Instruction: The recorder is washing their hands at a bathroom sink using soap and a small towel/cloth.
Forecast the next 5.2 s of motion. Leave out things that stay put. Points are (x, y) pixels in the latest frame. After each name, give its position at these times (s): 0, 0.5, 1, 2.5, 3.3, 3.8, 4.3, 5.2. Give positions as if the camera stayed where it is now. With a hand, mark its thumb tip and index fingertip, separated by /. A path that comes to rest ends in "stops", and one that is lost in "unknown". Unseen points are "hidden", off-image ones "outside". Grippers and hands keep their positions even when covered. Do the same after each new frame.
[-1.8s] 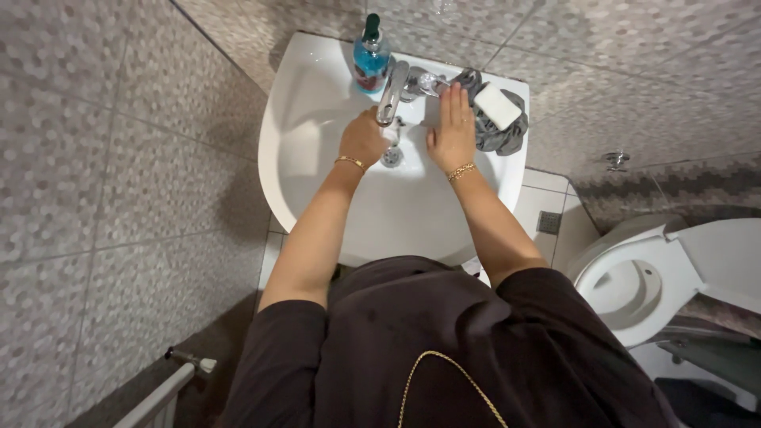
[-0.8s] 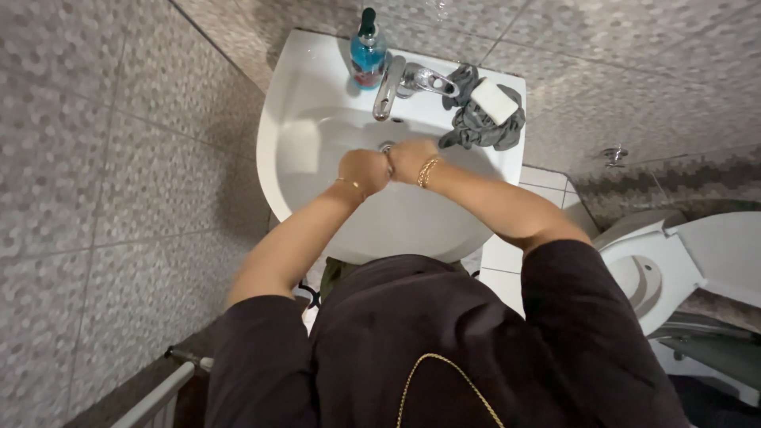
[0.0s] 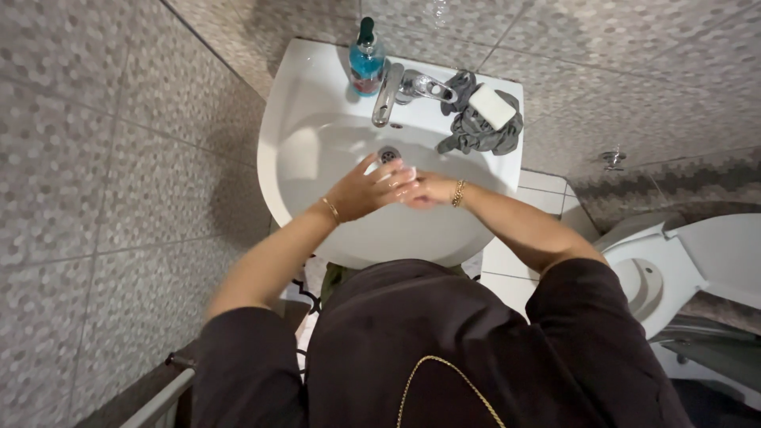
white, green and purple sock: (408, 181) (405, 186) (403, 190) (311, 68) stops
dark gray sock: (460, 89) (460, 89) (460, 89) (461, 117) (396, 133) (397, 134) (351, 153) (380, 149)
left hand: (395, 187)/(413, 176) (383, 182)/(381, 181) (415, 189)/(401, 198) (344, 115)/(334, 95) (396, 134)/(391, 128) (395, 119)/(385, 123) (340, 149)/(339, 148) (354, 166)/(352, 161)
right hand: (404, 193)/(399, 188) (392, 189)/(401, 183) (397, 174)/(401, 168) (455, 130)/(467, 119) (441, 90)/(429, 56) (401, 127)/(401, 113) (354, 134)/(364, 119) (374, 135)/(383, 136)

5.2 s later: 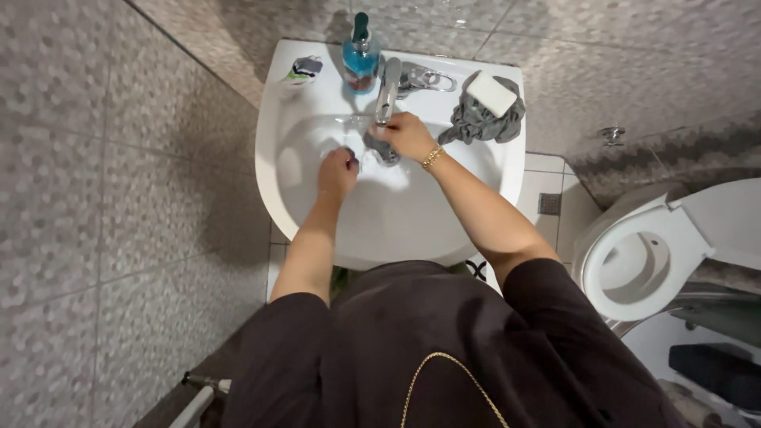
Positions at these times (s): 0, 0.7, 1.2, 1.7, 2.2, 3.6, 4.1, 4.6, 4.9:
dark gray sock: (377, 147) (394, 148) (393, 150) (393, 151) hidden (379, 162) (383, 161) (386, 174) (384, 201)
left hand: (352, 166)/(349, 161) (396, 130)/(394, 121) (385, 124)/(375, 129) (394, 136)/(384, 134) (379, 128)/(379, 125) (369, 135)/(373, 130) (372, 168)/(393, 150) (390, 188)/(383, 186) (403, 202)/(389, 206)
right hand: (371, 134)/(380, 134) (405, 118)/(382, 128) (399, 107)/(376, 126) (397, 122)/(380, 129) (393, 110)/(374, 116) (396, 148)/(367, 171) (381, 183)/(389, 179) (390, 171)/(392, 165) (395, 187)/(394, 180)

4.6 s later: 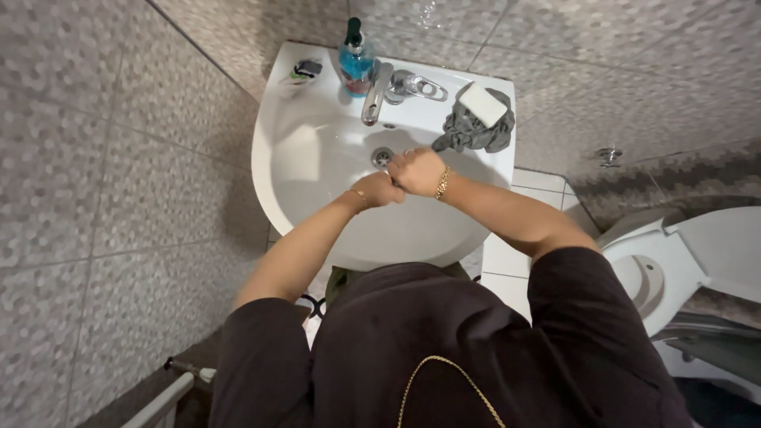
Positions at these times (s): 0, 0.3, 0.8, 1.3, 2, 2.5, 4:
dark gray sock: (394, 181) (391, 207) (391, 206) (391, 206) (401, 196) (389, 188) (330, 86)
left hand: (398, 195)/(390, 193) (410, 209)/(396, 212) (394, 212)/(396, 207) (397, 216)/(395, 223) (395, 209)/(415, 204) (382, 196)/(379, 196) (317, 96)/(313, 66)
right hand: (398, 178)/(401, 172) (402, 194)/(402, 187) (384, 235)/(390, 234) (394, 204)/(402, 198) (395, 220)/(403, 221) (390, 194)/(397, 188) (424, 210)/(414, 188)

